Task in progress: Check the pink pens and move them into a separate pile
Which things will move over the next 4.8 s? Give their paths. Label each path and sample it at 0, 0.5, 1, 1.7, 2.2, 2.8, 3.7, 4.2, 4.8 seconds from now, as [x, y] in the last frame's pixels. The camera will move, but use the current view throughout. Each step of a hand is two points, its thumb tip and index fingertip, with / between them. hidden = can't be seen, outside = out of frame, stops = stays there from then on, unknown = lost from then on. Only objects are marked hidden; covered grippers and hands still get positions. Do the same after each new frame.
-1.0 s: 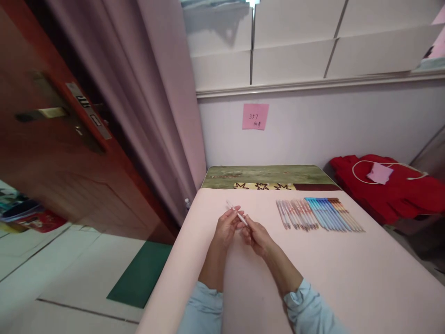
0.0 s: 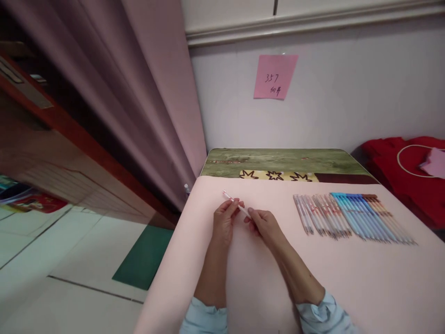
pale pink pen: [239, 207] [245, 207] [245, 206] [236, 214] [245, 214] [246, 220] stops
pale pink pen: hidden hidden hidden hidden [310, 207] [303, 204] [251, 205] [248, 211] [242, 208]
left hand: [238, 202]/[237, 200] [238, 201]/[236, 200] [239, 201]/[238, 199] [230, 200]/[226, 200] [230, 206]/[229, 201] [219, 201]/[224, 200] [246, 202]/[245, 195] [248, 204]/[247, 203] [241, 200]/[238, 200]
right hand: [249, 209]/[248, 221] [246, 215]/[250, 217] [244, 216]/[248, 213] [264, 209]/[264, 212] [285, 203]/[287, 204] [303, 217]/[307, 217] [256, 207]/[255, 214] [251, 212]/[250, 225] [247, 217]/[252, 217]

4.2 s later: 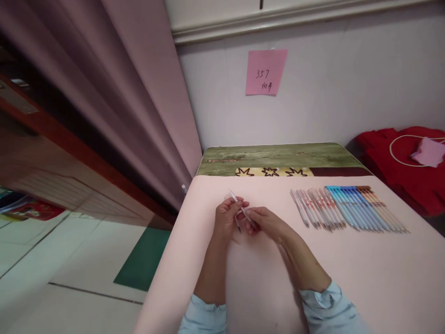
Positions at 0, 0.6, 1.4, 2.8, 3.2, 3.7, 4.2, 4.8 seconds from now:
pale pink pen: [242, 209] [237, 206] [236, 204] [232, 205] [244, 205] [239, 217] stops
pale pink pen: [298, 209] [298, 209] [298, 209] [298, 209] [298, 209] [298, 209] [298, 197] [241, 203]
left hand: [242, 202]/[241, 200] [235, 198]/[233, 198] [232, 197]/[230, 196] [227, 196]/[225, 197] [219, 197]/[217, 201] [221, 202]/[221, 205] [208, 203]/[212, 199] [238, 196]/[240, 195]
right hand: [245, 209]/[244, 223] [242, 215]/[247, 214] [243, 215]/[251, 212] [242, 211]/[243, 208] [248, 214]/[249, 216] [298, 201]/[302, 204] [303, 210]/[306, 211] [247, 208]/[244, 218]

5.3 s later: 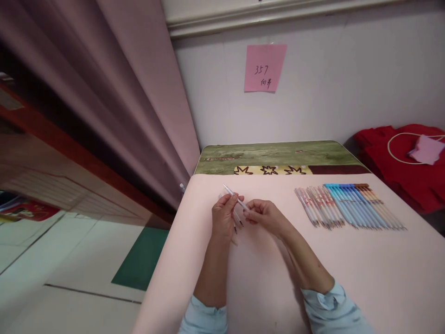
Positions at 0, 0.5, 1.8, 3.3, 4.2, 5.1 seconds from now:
pale pink pen: [238, 201] [241, 200] [236, 197] [243, 215] stops
pale pink pen: [303, 207] [303, 207] [303, 207] [303, 207] [292, 203] [243, 199]
left hand: [238, 196]/[237, 198] [234, 194]/[233, 193] [231, 192]/[229, 194] [216, 204]/[216, 207] [205, 202]/[207, 200] [243, 195]/[245, 192]
right hand: [244, 212]/[245, 215] [244, 212]/[249, 207] [246, 204]/[247, 208] [262, 201]/[266, 206] [301, 211]/[307, 212] [250, 201]/[246, 214]

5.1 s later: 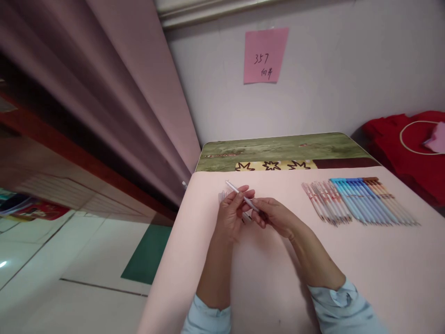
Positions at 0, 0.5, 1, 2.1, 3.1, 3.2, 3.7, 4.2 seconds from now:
pale pink pen: [243, 198] [240, 197] [240, 197] [238, 197] [231, 199] [236, 198] [250, 197] [245, 206]
left hand: [244, 193]/[245, 189] [239, 191]/[237, 192] [239, 191]/[237, 192] [227, 189]/[226, 189] [224, 191]/[222, 191] [219, 191]/[217, 190] [215, 202]/[213, 208] [216, 203]/[216, 200]
right hand: [251, 198]/[248, 212] [249, 197]/[248, 213] [247, 207]/[252, 207] [252, 202]/[254, 204] [245, 205]/[242, 200] [252, 201]/[248, 200] [259, 202]/[256, 204] [257, 203]/[253, 204]

